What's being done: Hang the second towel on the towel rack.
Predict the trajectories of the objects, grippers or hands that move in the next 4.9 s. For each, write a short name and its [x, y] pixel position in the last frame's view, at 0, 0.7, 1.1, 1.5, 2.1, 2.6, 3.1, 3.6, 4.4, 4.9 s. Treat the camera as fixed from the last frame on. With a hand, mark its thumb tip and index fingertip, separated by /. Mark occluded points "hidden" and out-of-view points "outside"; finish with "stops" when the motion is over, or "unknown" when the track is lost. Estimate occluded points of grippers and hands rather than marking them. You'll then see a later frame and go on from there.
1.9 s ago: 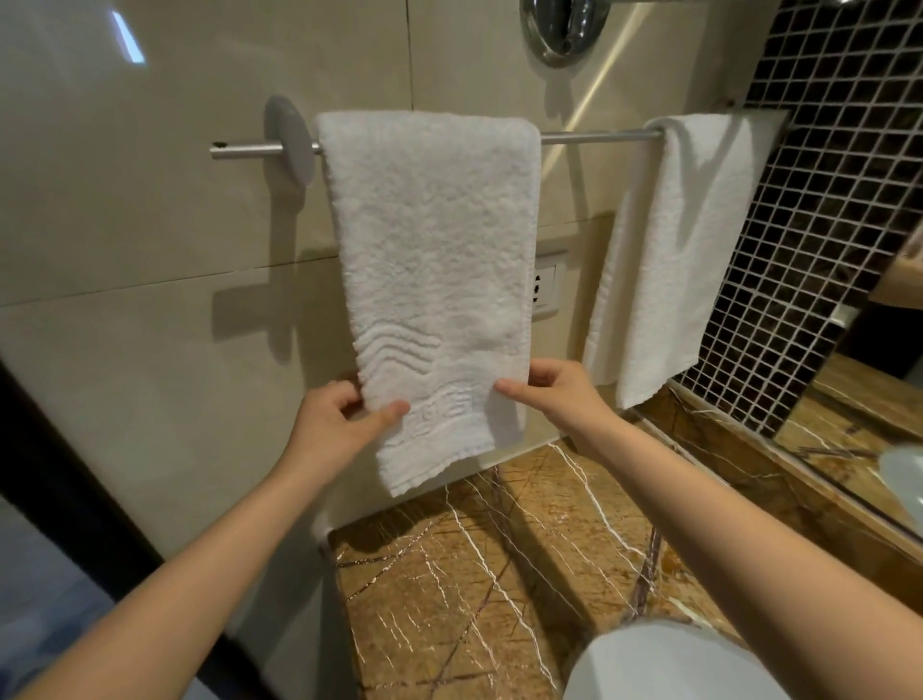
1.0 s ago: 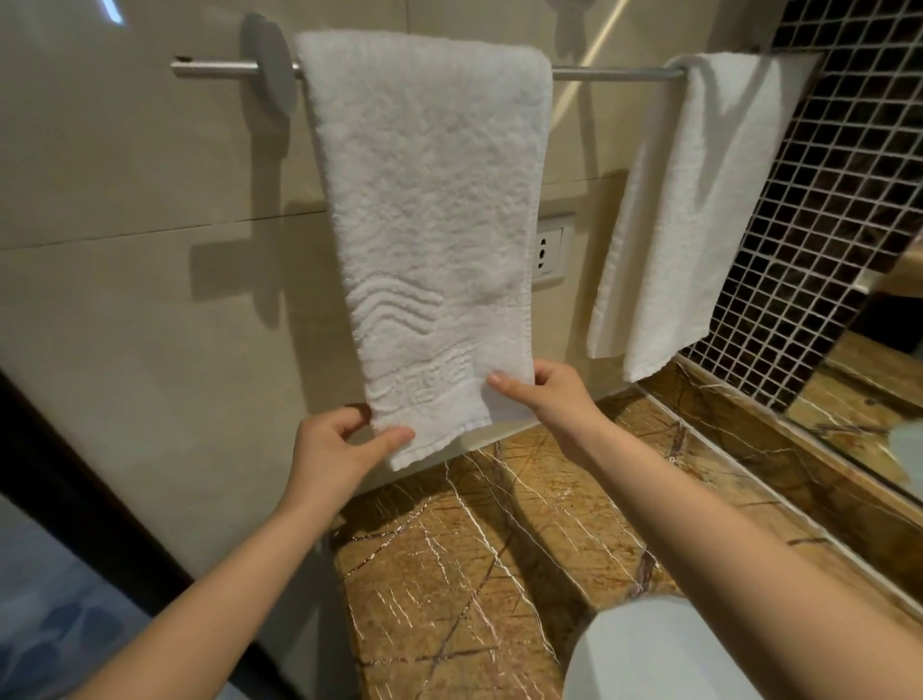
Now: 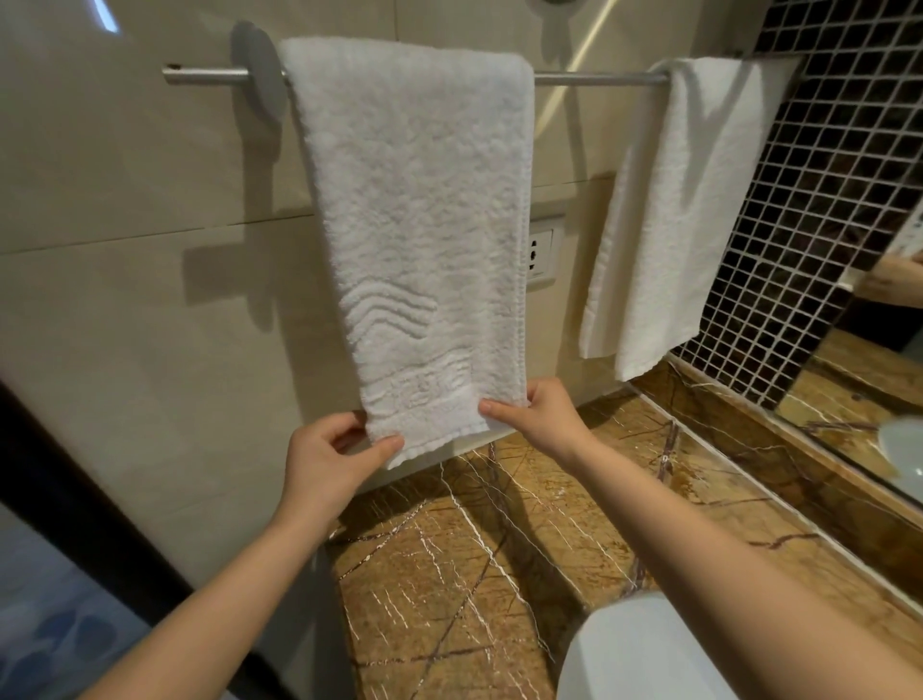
white towel with embossed wave pattern: [421, 245] [418, 239] [421, 234] [422, 231] [429, 249] [431, 254] [439, 258] [468, 247] [533, 235] [558, 232]
left hand: [404, 442]/[389, 426] [394, 435]/[385, 425] [389, 441]/[373, 420] [398, 457]/[391, 433] [296, 220]/[306, 172] [310, 53]/[321, 14] [336, 78]/[352, 49] [383, 74]/[402, 54] [492, 81]/[509, 59] [530, 84]/[546, 64]
right hand: [479, 405]/[483, 403] [492, 417]/[499, 404] [477, 439]/[482, 428] [385, 456]/[382, 453] [387, 454]/[389, 441] [389, 455]/[390, 445] [399, 449]/[398, 449] [439, 431]/[439, 429] [484, 403]/[485, 406] [512, 393]/[514, 394]

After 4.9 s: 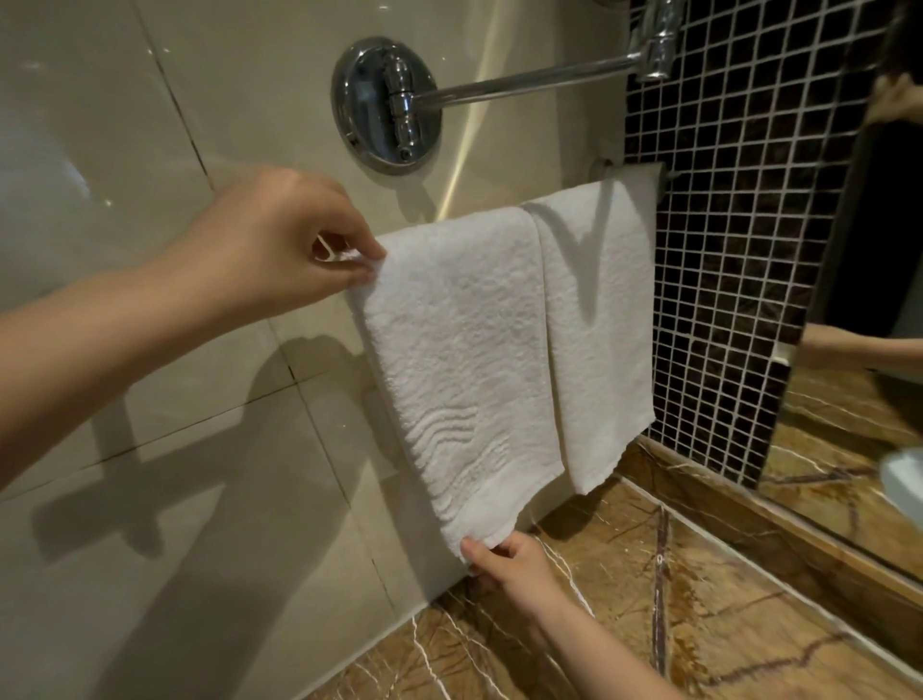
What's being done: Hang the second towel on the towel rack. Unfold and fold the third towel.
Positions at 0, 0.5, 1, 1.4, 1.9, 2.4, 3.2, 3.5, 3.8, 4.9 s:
white towel with embossed wave pattern: [464, 372] [459, 381] [426, 433] [426, 433] [426, 433] [426, 433] hidden hidden hidden hidden
left hand: [370, 274]/[383, 252] [406, 225]/[384, 223] [419, 41]/[399, 53] [432, 303]/[391, 239] unknown
right hand: [458, 546]/[460, 548] [499, 546]/[530, 550] [573, 131]/[616, 61] [560, 291]/[598, 174] outside unknown

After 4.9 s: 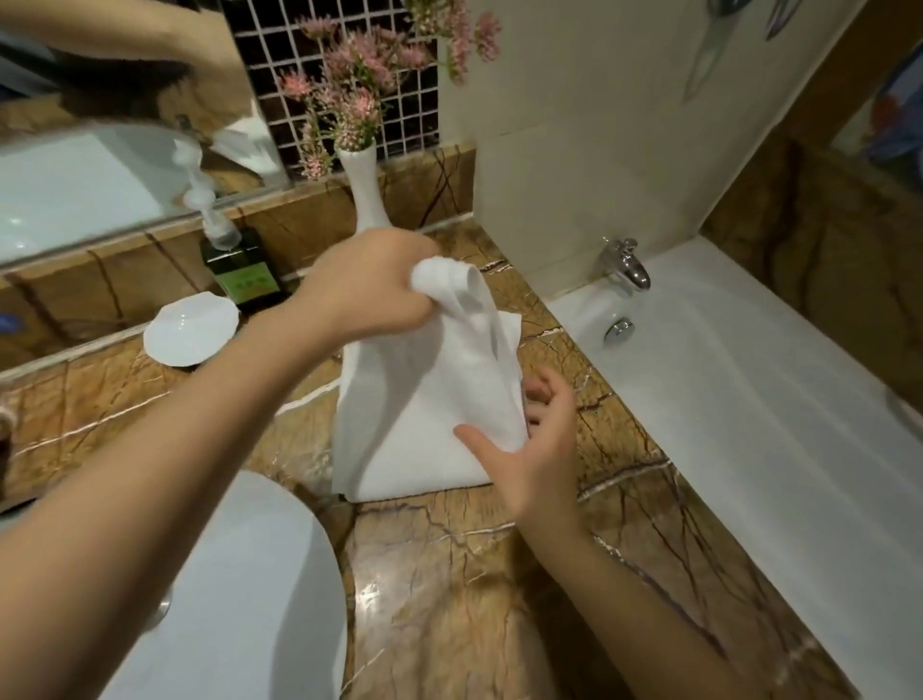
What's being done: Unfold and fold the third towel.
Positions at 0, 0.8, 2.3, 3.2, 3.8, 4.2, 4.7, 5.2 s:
plain white hand towel: [430, 390] [335, 386] outside outside outside hidden outside outside
left hand: [428, 296]/[419, 297] [178, 291]/[193, 278] outside outside outside unknown
right hand: [453, 427]/[529, 360] [490, 288]/[448, 267] outside outside outside outside outside outside

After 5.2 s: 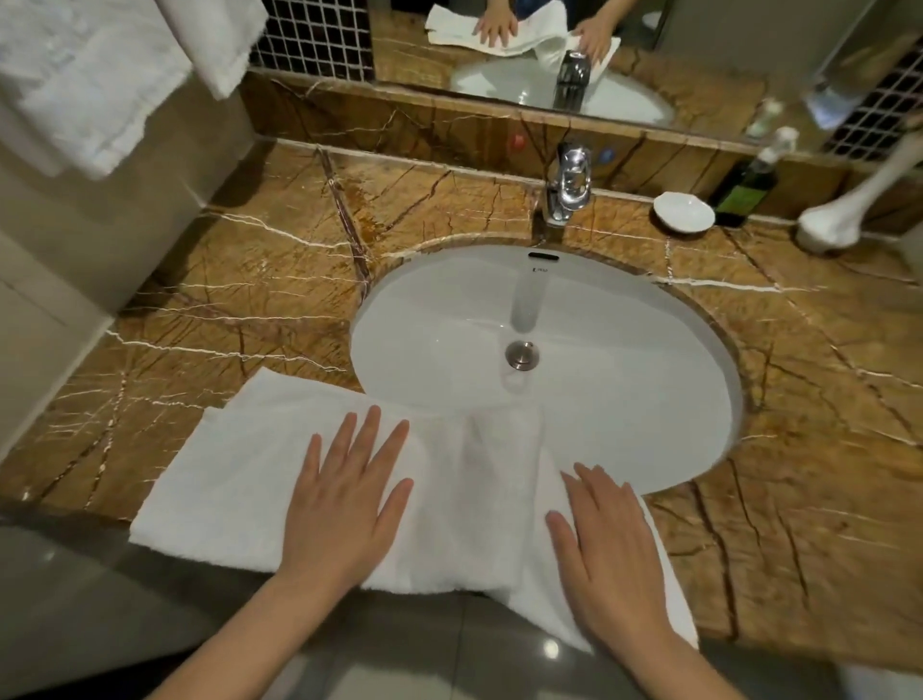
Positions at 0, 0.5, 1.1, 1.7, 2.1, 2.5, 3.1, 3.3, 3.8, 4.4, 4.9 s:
plain white hand towel: [418, 498] [461, 507] [493, 525] [492, 522] [535, 527] [540, 518] [568, 527] [563, 525] [558, 527] [600, 523] [683, 557]
left hand: [406, 474]/[398, 421] [416, 481]/[407, 423] [465, 524]/[467, 465] [663, 573]/[657, 514] [684, 578]/[672, 512] [699, 524]/[690, 441] [675, 511]/[712, 504] [672, 513]/[706, 519] [689, 505]/[701, 472] [732, 521]/[746, 501] [794, 477]/[765, 487]
right hand: [560, 509]/[557, 474] [753, 532]/[746, 481] [565, 545]/[564, 486] [715, 528]/[696, 482] [789, 523]/[785, 471] [771, 518]/[730, 460] [740, 594]/[740, 575] [767, 541]/[739, 541] [781, 545]/[798, 481] [879, 600]/[833, 573] [908, 511]/[889, 544]

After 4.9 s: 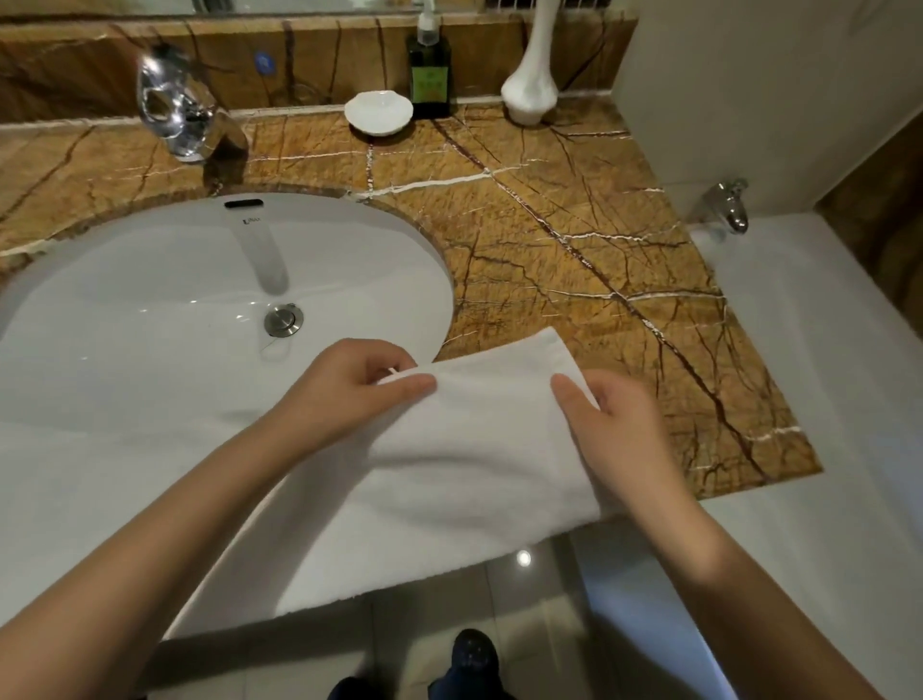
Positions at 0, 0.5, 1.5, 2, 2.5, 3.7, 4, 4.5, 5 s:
plain white hand towel: [325, 505] [324, 520] [361, 487] [370, 472] [383, 469] [357, 457] [327, 475] [314, 471] [319, 475]
left hand: [437, 377]/[416, 396] [451, 414]/[424, 413] [486, 361]/[465, 347] [482, 369]/[465, 352] [502, 350]/[479, 333] [519, 331]/[493, 322] [388, 350]/[380, 405] [382, 375]/[383, 365] [394, 385]/[385, 363]
right hand: [556, 373]/[554, 409] [569, 397]/[572, 406] [551, 324]/[570, 325] [584, 432]/[627, 445] [484, 466]/[485, 437] [394, 504]/[404, 497] [390, 518]/[399, 510] [443, 467]/[456, 471] [482, 351]/[484, 348]

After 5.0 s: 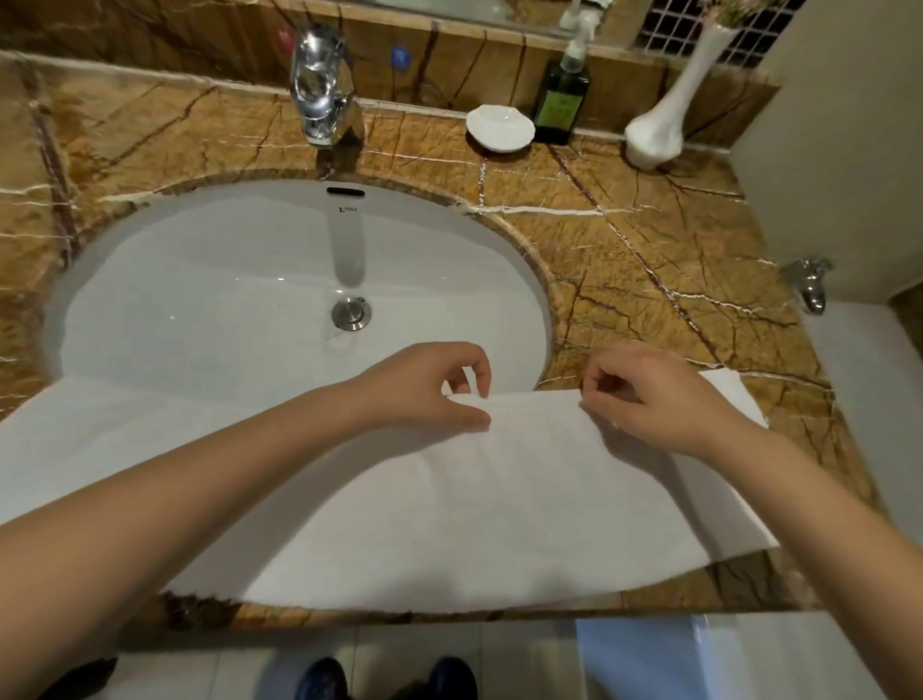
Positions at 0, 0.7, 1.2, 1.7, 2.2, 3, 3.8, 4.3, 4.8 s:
plain white hand towel: [397, 498] [415, 497] [429, 495] [427, 493] [422, 494] [398, 524] [382, 554] [388, 543] [392, 545]
left hand: [492, 420]/[486, 394] [473, 395]/[461, 400] [466, 394]/[450, 402] [470, 394]/[452, 401] [417, 413]/[382, 425] [260, 477]/[224, 396] [138, 523]/[142, 450] [227, 522]/[235, 449] [327, 515]/[298, 486]
right hand: [584, 401]/[589, 399] [581, 382]/[604, 381] [632, 367]/[647, 382] [661, 355]/[679, 347] [473, 392]/[482, 396] [511, 409]/[515, 413] [359, 595]/[361, 492] [463, 502]/[476, 416] [389, 444]/[421, 454]

